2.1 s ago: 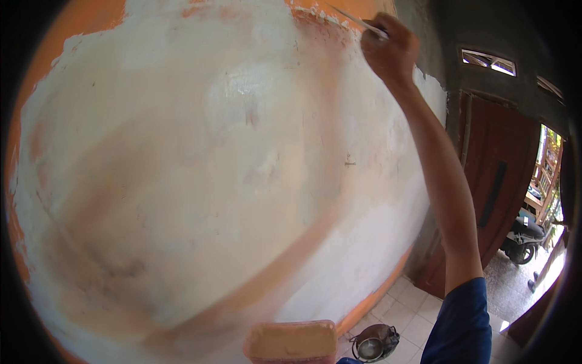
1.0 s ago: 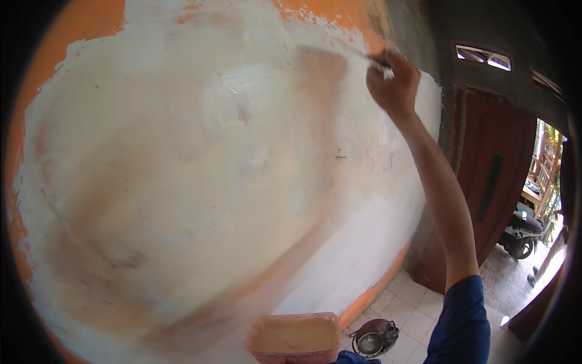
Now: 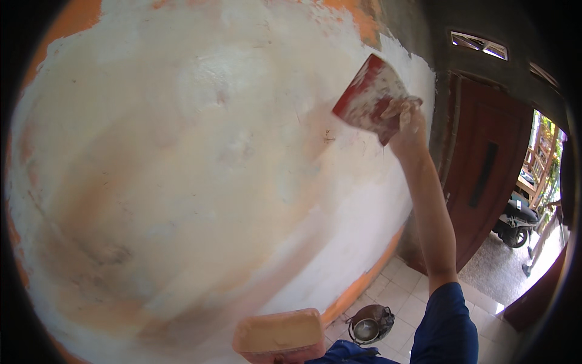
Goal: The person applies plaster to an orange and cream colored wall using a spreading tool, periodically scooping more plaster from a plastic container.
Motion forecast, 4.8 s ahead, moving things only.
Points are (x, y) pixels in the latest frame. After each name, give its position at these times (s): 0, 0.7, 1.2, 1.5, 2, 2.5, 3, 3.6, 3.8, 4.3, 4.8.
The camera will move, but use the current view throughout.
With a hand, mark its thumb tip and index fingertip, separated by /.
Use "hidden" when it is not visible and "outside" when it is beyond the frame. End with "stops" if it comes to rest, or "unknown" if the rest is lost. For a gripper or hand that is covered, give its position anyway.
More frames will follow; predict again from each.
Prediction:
red plaster spreader: (375, 98) outside (319, 38) (314, 159) (390, 172) (389, 173) (356, 244) (310, 345) (322, 348) (332, 347) (338, 341)
right hand: (403, 102)/(391, 113) outside (339, 50)/(333, 43) (319, 170)/(319, 170) (414, 186)/(404, 185) (408, 183)/(401, 187) (380, 249)/(372, 247) (318, 337)/(319, 325) (331, 343)/(328, 327) (342, 350)/(337, 334) (340, 349)/(344, 330)

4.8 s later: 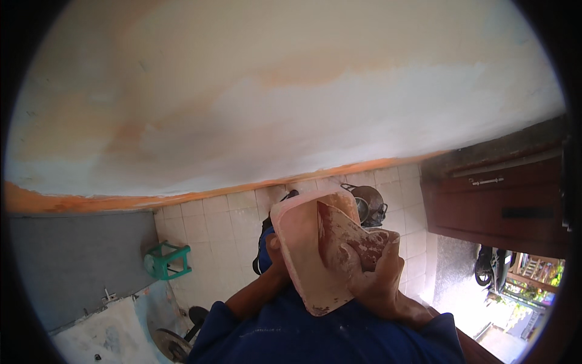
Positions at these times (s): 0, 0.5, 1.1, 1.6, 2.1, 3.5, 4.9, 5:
red plaster spreader: (350, 242) (362, 244) (376, 246) (366, 242) (358, 231) (360, 240) (345, 238) (347, 242)
left hand: (273, 236)/(311, 209) (281, 235)/(313, 210) (283, 235)/(313, 211) (277, 246)/(312, 212) (279, 246)/(310, 208) (301, 244)/(328, 222) (303, 224)/(319, 214) (303, 224)/(319, 213)
right hand: (345, 254)/(367, 232) (363, 254)/(384, 235) (379, 255)/(393, 233) (370, 253)/(380, 231) (361, 235)/(372, 213) (366, 256)/(375, 235) (351, 254)/(362, 224) (355, 257)/(367, 225)

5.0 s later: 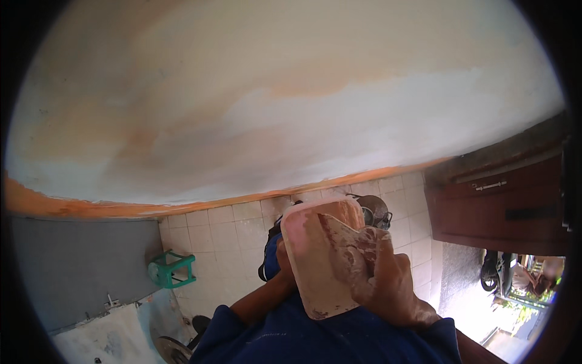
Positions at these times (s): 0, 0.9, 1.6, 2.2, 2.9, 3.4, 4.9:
red plaster spreader: (347, 248) (346, 265) (322, 259) (337, 235) (334, 235) (326, 242) (323, 233)
pink plastic plaster container: (324, 257) (330, 256) (328, 248) (326, 220) (319, 227) (319, 235) (314, 235)
left hand: (306, 231)/(321, 221) (305, 248)/(324, 239) (306, 240)/(324, 231) (311, 232)/(329, 221) (297, 226)/(315, 214) (302, 230)/(318, 216) (296, 232)/(313, 218)
right hand: (355, 262)/(367, 231) (356, 274)/(368, 250) (335, 272)/(342, 246) (348, 243)/(357, 217) (345, 248)/(360, 216) (334, 255)/(346, 233) (332, 247)/(342, 220)

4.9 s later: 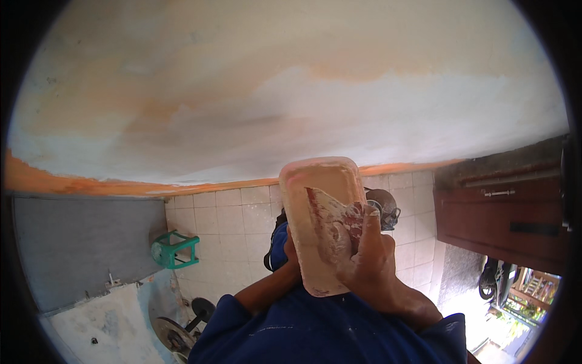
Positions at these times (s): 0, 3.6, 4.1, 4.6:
red plaster spreader: (336, 224) (316, 221) (325, 220) (319, 223)
right hand: (343, 240)/(356, 213) (323, 240)/(340, 213) (341, 237)/(354, 205) (328, 235)/(341, 211)

